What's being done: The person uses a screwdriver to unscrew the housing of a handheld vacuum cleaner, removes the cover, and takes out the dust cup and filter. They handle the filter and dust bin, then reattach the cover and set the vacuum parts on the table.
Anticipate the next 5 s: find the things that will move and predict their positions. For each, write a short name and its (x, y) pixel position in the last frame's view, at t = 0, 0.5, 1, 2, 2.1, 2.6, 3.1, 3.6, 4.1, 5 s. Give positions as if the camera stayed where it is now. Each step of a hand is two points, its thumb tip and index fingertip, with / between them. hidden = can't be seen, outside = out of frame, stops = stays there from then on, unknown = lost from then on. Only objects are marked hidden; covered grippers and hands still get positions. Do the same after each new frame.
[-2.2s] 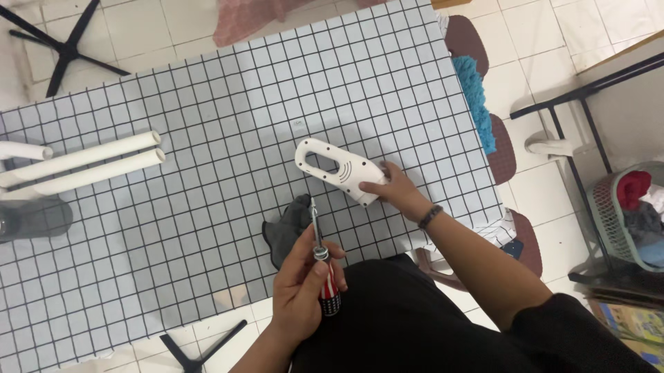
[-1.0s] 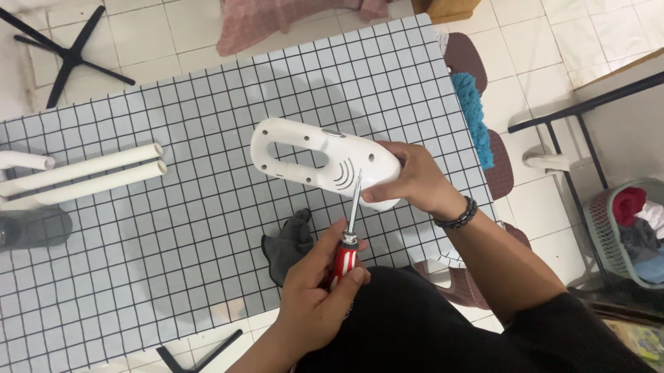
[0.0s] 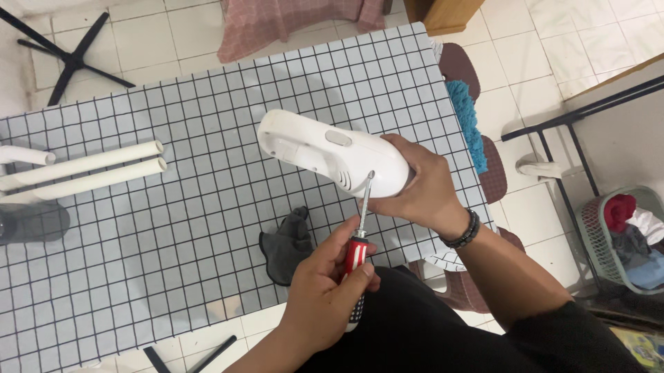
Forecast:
white handheld vacuum body: (337, 155) (337, 169) (338, 170) (336, 155) (335, 152) (338, 144) (339, 129) (340, 132) (337, 127) (347, 134)
screwdriver with American flag handle: (357, 252) (350, 255) (343, 246) (336, 244) (335, 244) (331, 220) (333, 218) (335, 205) (334, 214) (340, 219)
left hand: (366, 268)/(358, 219) (356, 260)/(355, 215) (352, 256)/(352, 212) (315, 248)/(348, 239) (318, 242)/(344, 240) (334, 231)/(321, 207) (308, 214)/(345, 214) (338, 224)/(321, 198) (320, 214)/(341, 211) (322, 219)/(353, 221)
right hand: (365, 201)/(372, 146) (363, 213)/(372, 154) (356, 208)/(371, 154) (357, 196)/(381, 134) (355, 194)/(379, 134) (351, 182)/(375, 131) (352, 174)/(381, 118) (355, 177)/(382, 121) (353, 170)/(382, 114) (361, 177)/(389, 125)

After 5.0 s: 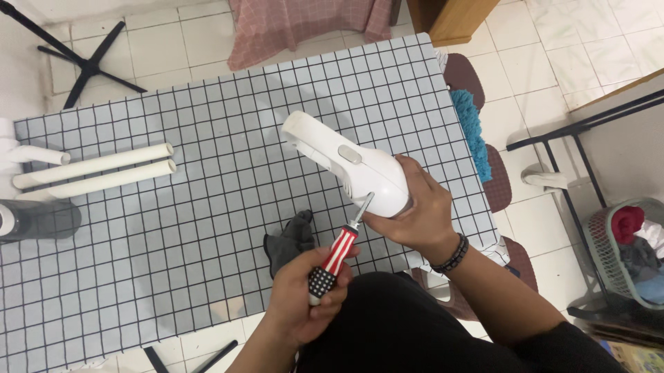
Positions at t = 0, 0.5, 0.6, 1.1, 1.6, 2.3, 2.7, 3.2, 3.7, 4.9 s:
white handheld vacuum body: (350, 165) (352, 161) (351, 160) (346, 161) (344, 171) (355, 167) (354, 195) (346, 190) (346, 177) (347, 176)
screwdriver with American flag handle: (340, 249) (338, 236) (337, 241) (337, 230) (338, 256) (342, 242) (312, 235) (304, 218) (309, 193) (307, 184)
left hand: (322, 248)/(353, 251) (330, 237)/(326, 213) (316, 232)/(335, 225) (341, 244)/(333, 223) (334, 229)/(363, 236) (348, 240)/(356, 213) (311, 218)/(313, 197) (299, 205)/(297, 187) (303, 182)/(301, 165) (302, 173)/(299, 162)
right hand: (362, 208)/(391, 158) (364, 204)/(397, 154) (364, 203)/(398, 153) (357, 204)/(383, 155) (361, 206)/(388, 159) (368, 204)/(395, 155) (377, 220)/(377, 186) (363, 207)/(366, 182) (366, 189)/(368, 168) (293, 114)/(295, 113)

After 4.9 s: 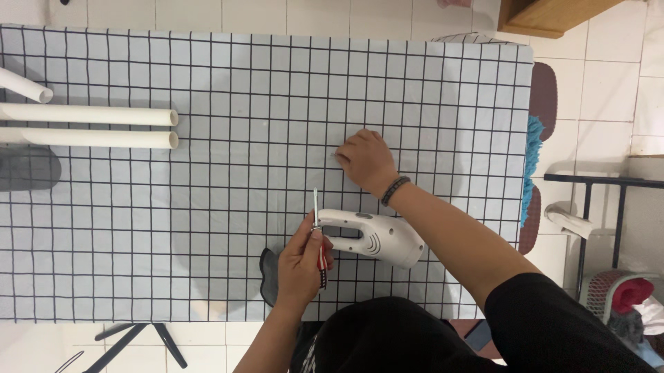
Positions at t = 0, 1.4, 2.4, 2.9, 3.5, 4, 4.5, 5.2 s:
white handheld vacuum body: (371, 236) (371, 236) (371, 236) (371, 236) (375, 242) (374, 254) (389, 322) outside
screwdriver with American flag handle: (321, 247) (351, 254) (341, 256) (346, 262) (334, 289) (301, 338) outside outside
tiny metal screw: hidden (368, 198) (358, 207) (363, 206) (346, 238) (343, 294) (340, 354) outside
left hand: (318, 233)/(318, 211) (354, 261)/(356, 227) (345, 265)/(343, 233) (350, 269)/(346, 238) (339, 299)/(338, 261) (305, 351)/(308, 312) outside outside
right hand: (328, 152)/(331, 149) (377, 190)/(371, 192) (366, 203)/(356, 205) (369, 224)/(356, 209) (400, 271)/(438, 229) (395, 269)/(408, 243) (431, 371)/(441, 306) outside

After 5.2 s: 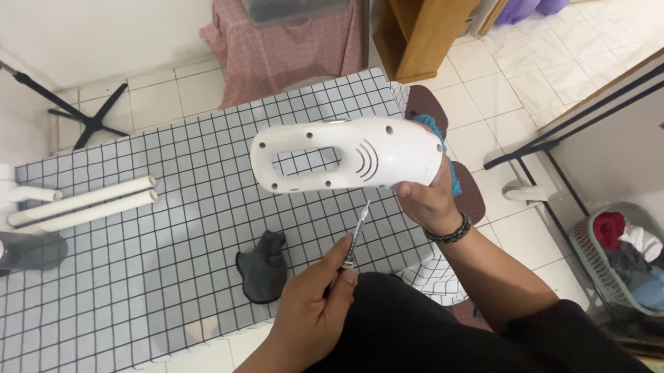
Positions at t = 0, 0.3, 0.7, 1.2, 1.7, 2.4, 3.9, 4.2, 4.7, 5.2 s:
white handheld vacuum body: (351, 155) (367, 134) (370, 133) (366, 148) (357, 163) (359, 171) (366, 185) (366, 190) (342, 236) (340, 228)
screwdriver with American flag handle: (349, 263) (377, 248) (383, 247) (371, 258) (364, 239) (353, 212) hidden (351, 185) (342, 184) (340, 174)
tiny metal screw: (368, 201) (392, 184) (394, 173) hidden hidden hidden hidden hidden hidden hidden
left hand: (354, 279)/(350, 236) (385, 257)/(380, 222) (390, 242)/(388, 212) (374, 229)/(377, 211) (360, 239)/(355, 206) (368, 228)/(354, 204) (367, 186)/(350, 159) (362, 191)/(350, 153) (352, 162)/(331, 132) (352, 155)/(334, 131)
right hand: (401, 188)/(403, 125) (417, 174)/(423, 114) (412, 174)/(430, 109) (393, 195)/(428, 123) (373, 205)/(400, 142) (384, 192)/(398, 152) (375, 189)/(375, 173) (374, 188)/(370, 175) (366, 203)/(351, 213) (364, 195)/(350, 205)

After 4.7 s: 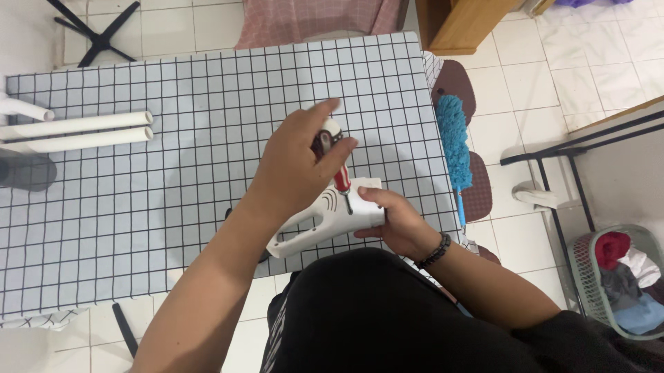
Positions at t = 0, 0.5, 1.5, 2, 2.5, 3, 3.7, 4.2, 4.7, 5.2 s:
white handheld vacuum body: (332, 216) (332, 207) (336, 194) (337, 195) (338, 193) (340, 205) stops
screwdriver with American flag handle: (338, 166) (338, 154) (348, 145) (349, 148) (356, 147) (358, 154) (354, 153) (348, 163) stops
left hand: (355, 143)/(336, 102) (356, 135)/(341, 102) (362, 120)/(353, 86) (362, 127)/(358, 91) (364, 134)/(364, 90) (371, 139)/(375, 96) (374, 134)/(367, 93) (370, 143)/(366, 111) (372, 144)/(366, 112) (369, 142)/(362, 107)
right hand: (364, 187)/(346, 193) (363, 178)/(347, 184) (371, 165)/(356, 168) (372, 166)/(355, 168) (374, 166)/(356, 168) (373, 179)/(357, 181) (379, 174)/(363, 173) stops

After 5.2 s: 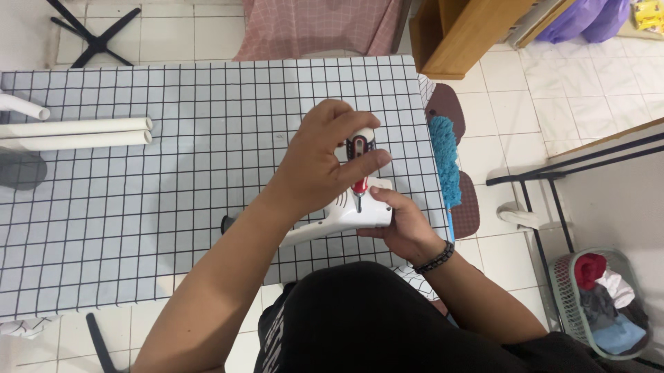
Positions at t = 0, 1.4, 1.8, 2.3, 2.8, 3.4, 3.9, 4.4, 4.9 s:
white handheld vacuum body: (340, 216) (335, 219) (342, 216) (336, 207) (310, 210) (282, 192) (296, 180) (312, 174) (312, 172)
screwdriver with American flag handle: (360, 173) (355, 176) (358, 168) (328, 156) (227, 189) (206, 196) (227, 184) (243, 168) (239, 164)
left hand: (379, 156)/(375, 123) (365, 163)/(367, 119) (372, 172)/(368, 117) (333, 151)/(316, 97) (210, 176)/(195, 161) (187, 182)/(180, 170) (214, 169)/(205, 163) (230, 154)/(220, 150) (223, 153)/(213, 153)
right hand: (377, 188)/(361, 190) (370, 192)/(354, 195) (373, 189)/(357, 192) (367, 189)/(355, 185) (326, 188)/(327, 178) (289, 169)/(305, 160) (306, 164)/(310, 151) (325, 174)/(319, 147) (266, 110)/(266, 104)

